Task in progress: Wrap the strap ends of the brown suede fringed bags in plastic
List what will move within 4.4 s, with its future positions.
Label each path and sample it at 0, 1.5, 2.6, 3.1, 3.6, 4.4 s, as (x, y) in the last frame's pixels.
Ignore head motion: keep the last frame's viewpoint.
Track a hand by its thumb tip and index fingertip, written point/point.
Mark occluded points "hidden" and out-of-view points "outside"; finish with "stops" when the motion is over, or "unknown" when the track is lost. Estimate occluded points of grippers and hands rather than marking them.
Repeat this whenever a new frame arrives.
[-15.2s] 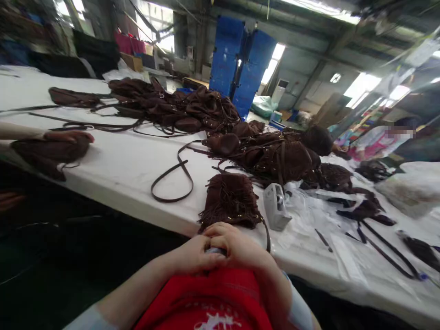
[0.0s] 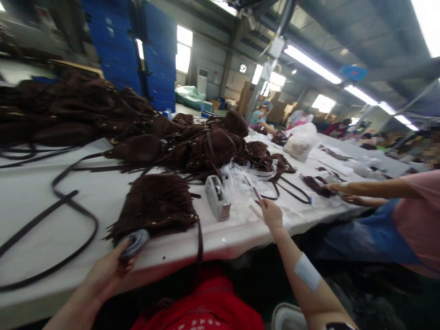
coiled strap wrapped in plastic: (135, 244) (139, 254) (125, 273) (127, 266) (125, 267) (132, 259)
left hand: (132, 242)/(136, 244) (142, 249)/(149, 253) (126, 262)/(131, 271) (101, 260)/(122, 266) (132, 272)/(137, 263) (140, 268)/(144, 255)
right hand: (260, 203)/(258, 206) (156, 265)/(149, 246) (131, 278)/(129, 279) (138, 267)/(136, 271) (137, 259)/(141, 258) (141, 257)/(142, 260)

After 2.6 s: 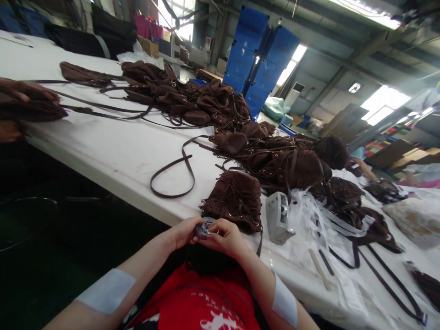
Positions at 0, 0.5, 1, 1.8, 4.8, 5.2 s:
left hand: (207, 221)/(207, 230) (196, 209)/(201, 221) (212, 232)/(215, 228) (214, 232)/(217, 225) unknown
right hand: (209, 235)/(207, 235) (213, 231)/(211, 233) (216, 225)/(216, 226) (217, 225)/(217, 228) (292, 236)/(289, 241) (281, 241)/(278, 247)

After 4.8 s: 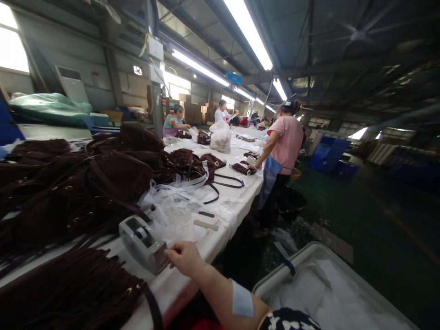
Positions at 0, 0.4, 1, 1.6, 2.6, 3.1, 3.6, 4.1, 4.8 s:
right hand: (162, 253)/(164, 260) (152, 280)/(158, 286) outside outside outside outside outside outside (160, 305)/(164, 298)

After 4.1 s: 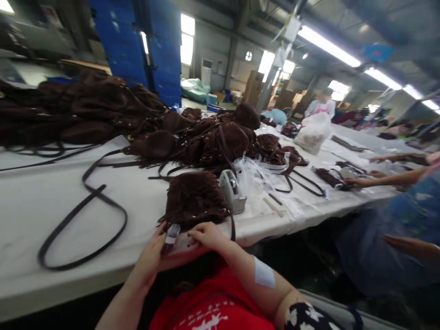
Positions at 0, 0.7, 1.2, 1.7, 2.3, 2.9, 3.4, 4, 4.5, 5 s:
coiled strap wrapped in plastic: (171, 237) (186, 249) (181, 249) (168, 242) (170, 256) (173, 248) (170, 247) (168, 242) (167, 238) (171, 243)
left hand: (163, 234)/(170, 228) (194, 250)/(187, 238) (181, 269)/(162, 248) (170, 254)/(171, 247) (160, 272)/(152, 256) (173, 259)/(178, 246) (170, 264)/(177, 246) (177, 247)/(175, 239) (168, 240)/(171, 238) (165, 248)/(171, 239)
right hand: (184, 234)/(185, 239) (235, 229)/(236, 227) (232, 232)/(233, 227) (235, 233)/(235, 228) (222, 235)/(222, 235) (181, 260)/(175, 247) (176, 266)/(175, 252) (166, 247)/(176, 250) (170, 234)/(174, 242) (171, 247)/(172, 243)

